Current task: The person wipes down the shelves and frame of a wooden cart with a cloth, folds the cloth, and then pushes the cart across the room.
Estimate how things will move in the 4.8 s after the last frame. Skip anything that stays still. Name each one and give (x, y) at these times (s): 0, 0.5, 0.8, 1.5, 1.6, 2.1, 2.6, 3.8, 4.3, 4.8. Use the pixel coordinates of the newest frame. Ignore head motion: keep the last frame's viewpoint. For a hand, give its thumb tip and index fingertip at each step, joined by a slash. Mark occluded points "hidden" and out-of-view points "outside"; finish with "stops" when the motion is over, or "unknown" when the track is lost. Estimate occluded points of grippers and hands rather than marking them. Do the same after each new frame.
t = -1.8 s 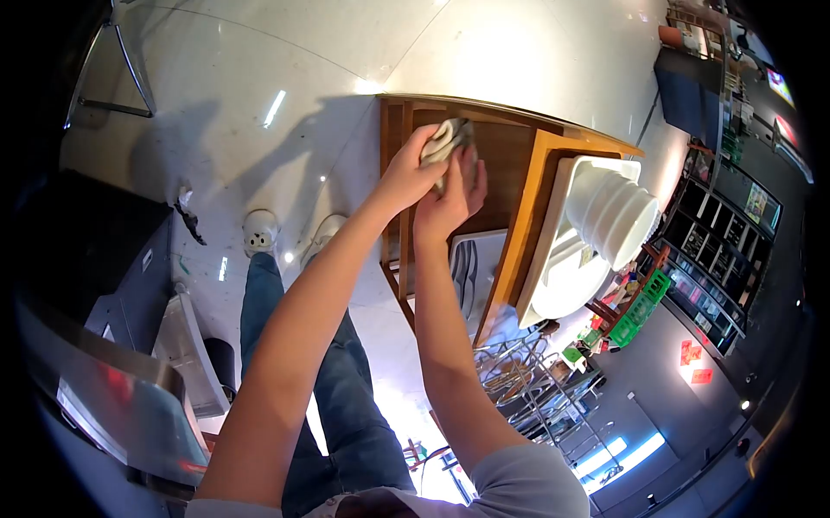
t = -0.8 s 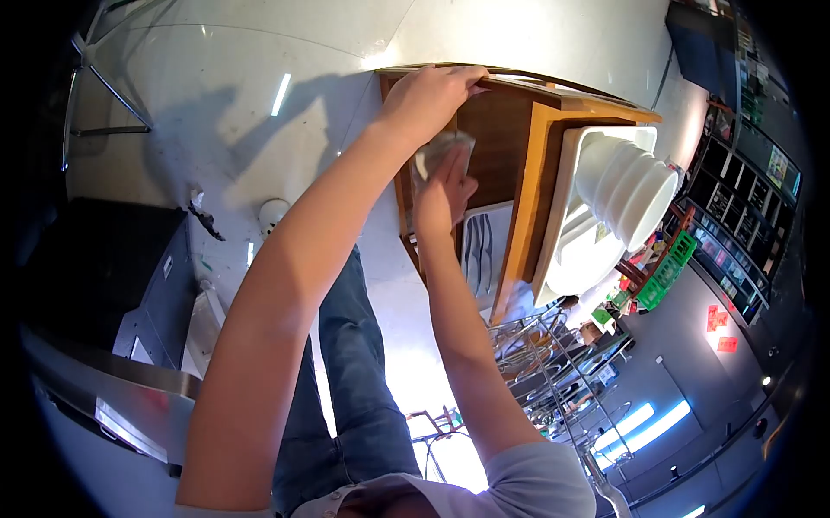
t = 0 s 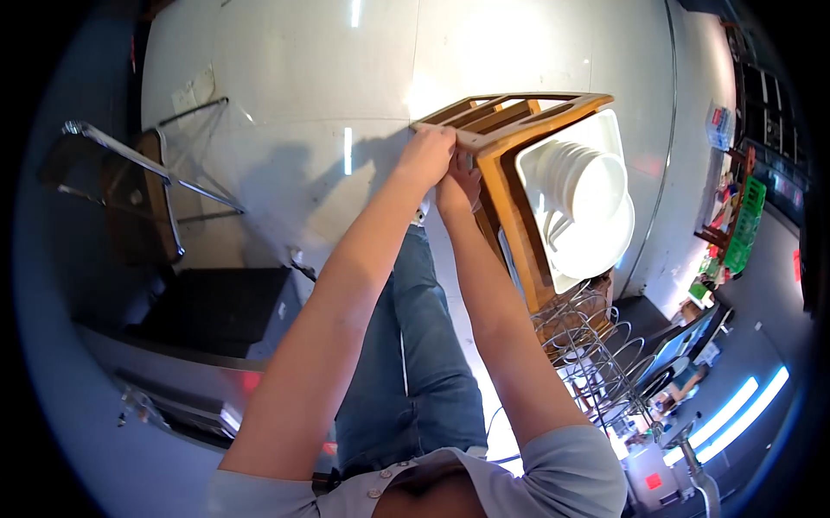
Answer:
beige wiping cloth: (463, 162) (459, 152) (449, 161) (425, 183) (429, 181) (453, 155) (474, 178) (454, 153) (495, 206) (478, 208)
left hand: (448, 146)/(449, 139) (445, 151)/(451, 134) (446, 158)/(468, 140) (457, 146)/(457, 139) (453, 144)/(455, 135) (451, 142)/(446, 132) (425, 155)/(446, 140) (446, 136)/(451, 122) (449, 148)/(446, 131) (429, 171)/(449, 149)
right hand: (440, 172)/(452, 142) (439, 161)/(450, 146) (434, 151)/(455, 150) (445, 149)/(454, 145) (447, 151)/(457, 142) (443, 145)/(461, 145) (462, 174)/(481, 176) (463, 137)/(467, 135) (498, 203)/(504, 209) (470, 205)/(477, 209)

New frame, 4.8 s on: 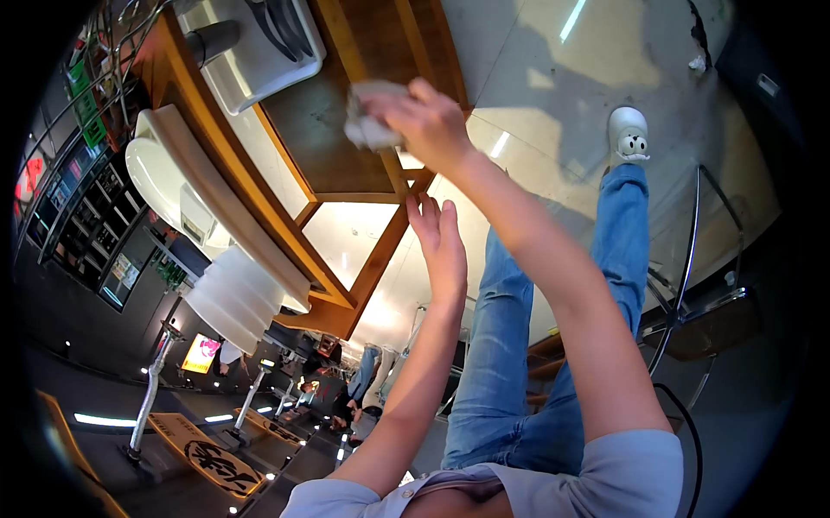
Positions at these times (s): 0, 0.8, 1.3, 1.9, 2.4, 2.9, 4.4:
beige wiping cloth: (376, 114) (429, 176) (424, 181) (454, 120) (433, 89) (409, 33) (430, 97)
left hand: (442, 205)/(413, 195) (394, 119)/(361, 103) (391, 123)/(360, 102) (413, 117)/(361, 101) unknown
right hand: (391, 117)/(378, 116) (429, 189)/(440, 169) (428, 194)/(432, 171) (440, 140)/(432, 132) (415, 108)/(412, 103) (392, 44)/(389, 41) (436, 98)/(433, 85)

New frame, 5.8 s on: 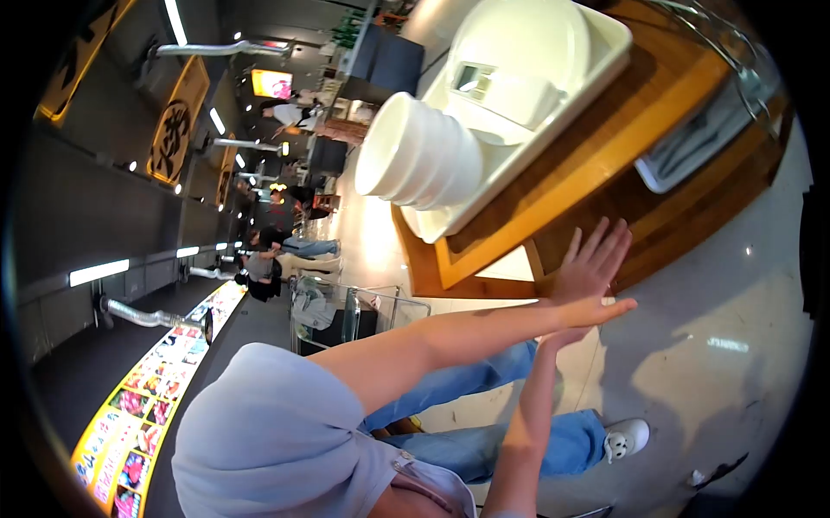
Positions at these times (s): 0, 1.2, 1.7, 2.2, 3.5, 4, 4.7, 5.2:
beige wiping cloth: hidden (608, 287) (613, 286) (653, 270) (652, 275) (659, 259) (649, 259) (668, 249)
left hand: (629, 306)/(626, 232) (603, 302)/(617, 276) (597, 307)/(620, 275) (599, 314)/(621, 277) (599, 317)/(617, 276) (603, 318)/(619, 275) (601, 316)/(617, 275) (682, 267)/(694, 224)
right hand: (574, 298)/(581, 293) (609, 290)/(616, 288) (608, 294)/(613, 290) (654, 267)/(655, 265) (627, 274)/(632, 268) (661, 264)/(663, 254) (647, 266)/(649, 259) (660, 255)/(663, 246)

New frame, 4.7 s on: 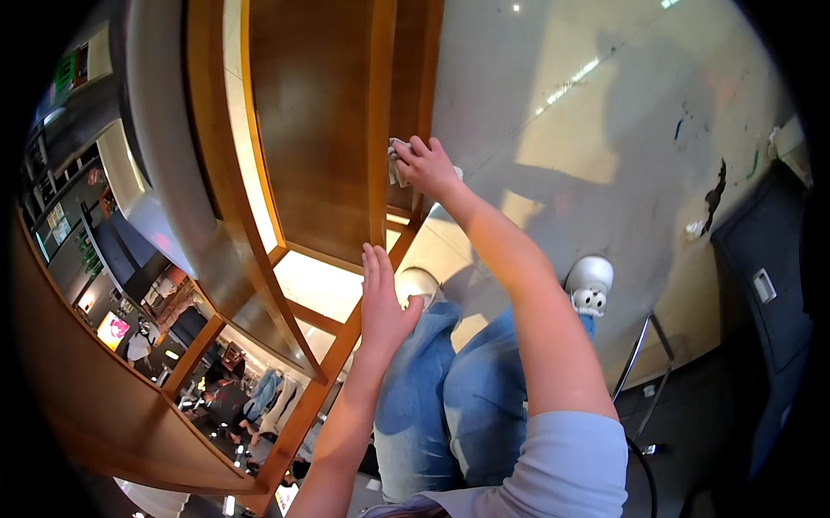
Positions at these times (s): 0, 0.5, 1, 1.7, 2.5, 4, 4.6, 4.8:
beige wiping cloth: (405, 162) (410, 131) (412, 8) outside (409, 56) outside (365, 66) (375, 201)
left hand: (411, 295)/(376, 247) (419, 163)/(365, 112) (443, 144)/(372, 92) (448, 145)/(374, 92) (453, 148)/(370, 94) (423, 268)/(377, 217) (429, 263)/(377, 216) (416, 285)/(383, 236)
right hand: (411, 169)/(406, 162) (408, 147)/(401, 136) (429, 16)/(415, 11) outside (419, 73)/(414, 62) outside (367, 87)/(348, 78) (369, 221)/(359, 213)

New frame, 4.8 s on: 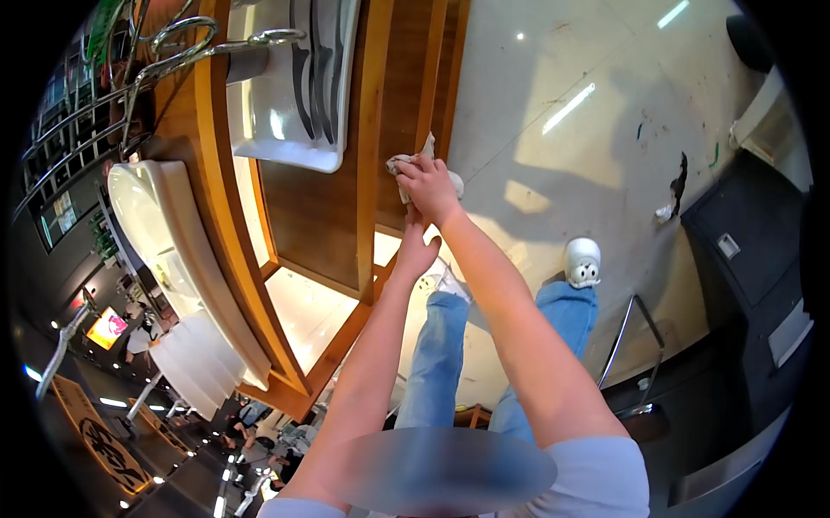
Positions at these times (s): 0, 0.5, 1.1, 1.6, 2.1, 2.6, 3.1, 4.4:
beige wiping cloth: (418, 172) (458, 207) (415, 242) (447, 499) outside hidden hidden outside
left hand: (442, 235)/(420, 199) (412, 288)/(409, 276) (412, 305)/(415, 294) (398, 500)/(445, 456) unknown
right hand: (412, 186)/(405, 181) (476, 191)/(478, 169) (404, 235)/(395, 220) (449, 514)/(435, 481) unknown

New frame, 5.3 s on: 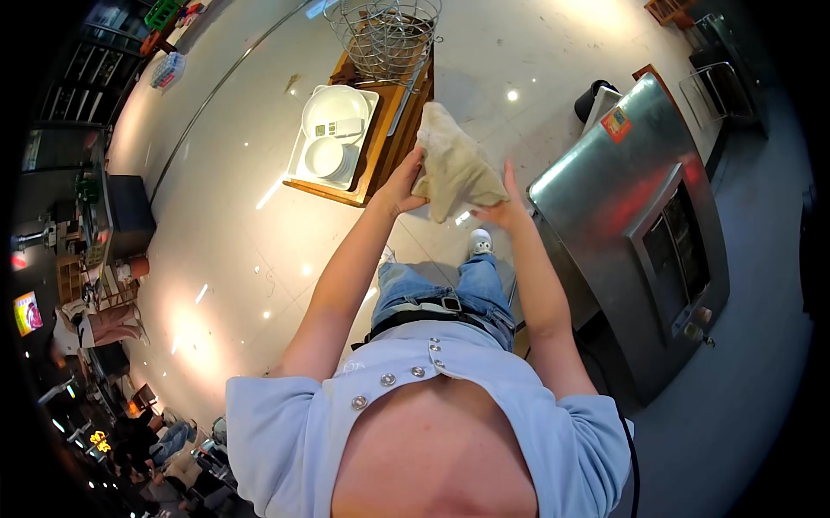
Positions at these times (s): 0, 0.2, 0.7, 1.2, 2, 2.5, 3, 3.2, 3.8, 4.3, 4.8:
beige wiping cloth: (455, 166) (450, 159) (448, 145) (398, 142) (279, 139) (238, 148) (252, 125) (262, 108) (398, 151) (529, 211) (582, 187)
dark brown cloth: (346, 76) (346, 76) (346, 76) (346, 76) (346, 76) (342, 75) (300, 66) (284, 73) (426, 126) (552, 198) (571, 205)
left hand: (414, 143)/(446, 149) (403, 129)/(436, 140) (417, 136)/(405, 137) (350, 114)/(355, 122) (269, 120)/(279, 119) (219, 152)/(225, 148) (232, 123)/(236, 110) (238, 95)/(252, 88) (412, 100)/(411, 66) (550, 189)/(550, 149) (550, 201)/(570, 184)
right hand: (507, 159)/(478, 169) (506, 160)/(472, 162) (484, 144)/(489, 126) (421, 138)/(419, 133) (284, 120)/(278, 113) (329, 84)/(340, 79) (303, 61)/(306, 52) (286, 58)/(283, 50) (451, 107)/(477, 97) (559, 199)/(572, 193) (568, 216)/(586, 215)

